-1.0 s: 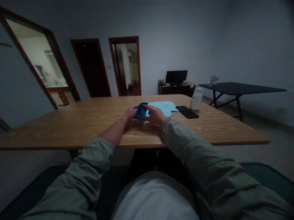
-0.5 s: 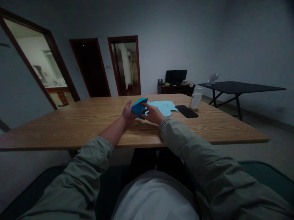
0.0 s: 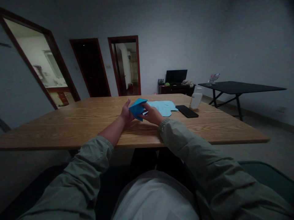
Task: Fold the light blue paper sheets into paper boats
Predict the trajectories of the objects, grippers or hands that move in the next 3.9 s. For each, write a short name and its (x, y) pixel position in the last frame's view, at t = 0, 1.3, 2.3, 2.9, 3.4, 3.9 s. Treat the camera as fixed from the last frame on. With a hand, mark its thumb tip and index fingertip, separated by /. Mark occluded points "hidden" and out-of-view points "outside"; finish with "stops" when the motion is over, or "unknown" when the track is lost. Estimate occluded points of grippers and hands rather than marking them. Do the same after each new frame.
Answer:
right hand: (139, 116)/(139, 105) (141, 119)/(138, 111) (141, 117)/(139, 108) (140, 114)/(141, 103) (141, 114)/(142, 102) (141, 115)/(140, 105)

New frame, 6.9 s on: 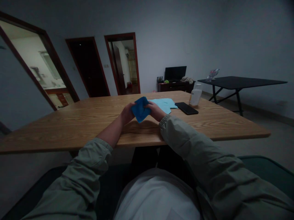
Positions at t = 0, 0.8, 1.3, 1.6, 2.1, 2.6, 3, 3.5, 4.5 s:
left hand: (136, 103)/(142, 103) (132, 98)/(139, 101) (130, 99)/(136, 103) (129, 98)/(136, 104) (132, 99)/(141, 101) (135, 99)/(143, 101) (134, 99)/(142, 100) (135, 99)/(140, 102) (131, 97)/(141, 100)
right hand: (144, 106)/(143, 105) (143, 109)/(144, 110) (141, 115)/(137, 107) (142, 111)/(141, 106) (140, 112)/(139, 105) (139, 113)/(137, 106) (140, 112)/(137, 106) (138, 116)/(134, 109) (137, 112)/(136, 100)

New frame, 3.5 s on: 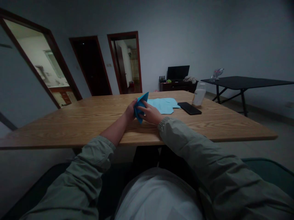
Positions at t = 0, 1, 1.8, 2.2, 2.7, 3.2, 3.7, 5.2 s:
folded blue paper boat: (139, 107) (138, 106) (139, 106) (139, 105) (140, 105) (139, 103) (139, 101) (139, 105)
left hand: (137, 99)/(142, 102) (133, 96)/(143, 99) (136, 97)/(143, 100) (135, 96)/(142, 100) (137, 96)/(143, 99) (141, 98)/(141, 102) (141, 99)/(139, 100) (140, 104)/(138, 100)
right hand: (140, 115)/(136, 108) (138, 112)/(138, 100) (140, 110)/(138, 101) (139, 112)/(139, 102) (142, 111)/(140, 102) (139, 106)/(137, 108) (141, 105)/(141, 105) (147, 105)/(145, 104)

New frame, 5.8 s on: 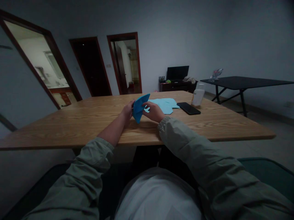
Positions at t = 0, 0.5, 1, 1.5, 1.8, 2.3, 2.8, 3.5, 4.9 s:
left hand: (136, 99)/(138, 103) (135, 98)/(142, 102) (135, 98)/(141, 101) (134, 97)/(143, 101) (131, 95)/(138, 100) (141, 102)/(140, 102) (140, 100)/(140, 107) (137, 99)/(135, 98) (137, 98)/(139, 104)
right hand: (143, 111)/(142, 107) (139, 113)/(139, 102) (138, 114)/(138, 105) (139, 114)/(138, 103) (140, 113)/(138, 103) (141, 111)/(140, 101) (141, 111)/(139, 104) stops

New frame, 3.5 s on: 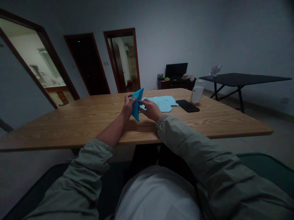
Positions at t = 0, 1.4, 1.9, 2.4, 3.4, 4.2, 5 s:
folded blue paper boat: (136, 104) (137, 103) (137, 104) (137, 104) (140, 104) (143, 106) (140, 102)
left hand: (135, 97)/(133, 96) (135, 96)/(137, 102) (133, 95)/(134, 100) (134, 94)/(137, 98) (135, 98)/(137, 97) (135, 104)/(133, 98) (141, 106)/(138, 102)
right hand: (139, 108)/(137, 102) (139, 108)/(138, 102) (139, 106)/(138, 104) (140, 106)/(139, 101) (145, 101)/(145, 103) (143, 105)/(142, 105) (142, 103)/(141, 103)

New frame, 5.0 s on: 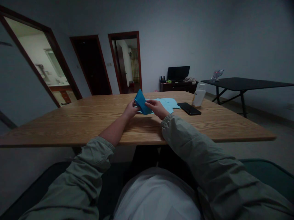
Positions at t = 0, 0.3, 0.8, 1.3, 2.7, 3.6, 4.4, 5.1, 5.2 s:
right hand: (145, 104)/(143, 104) (144, 106)/(143, 105) (143, 105)/(144, 104) (145, 105)/(144, 100) (142, 106)/(142, 98) (142, 109)/(141, 100) stops

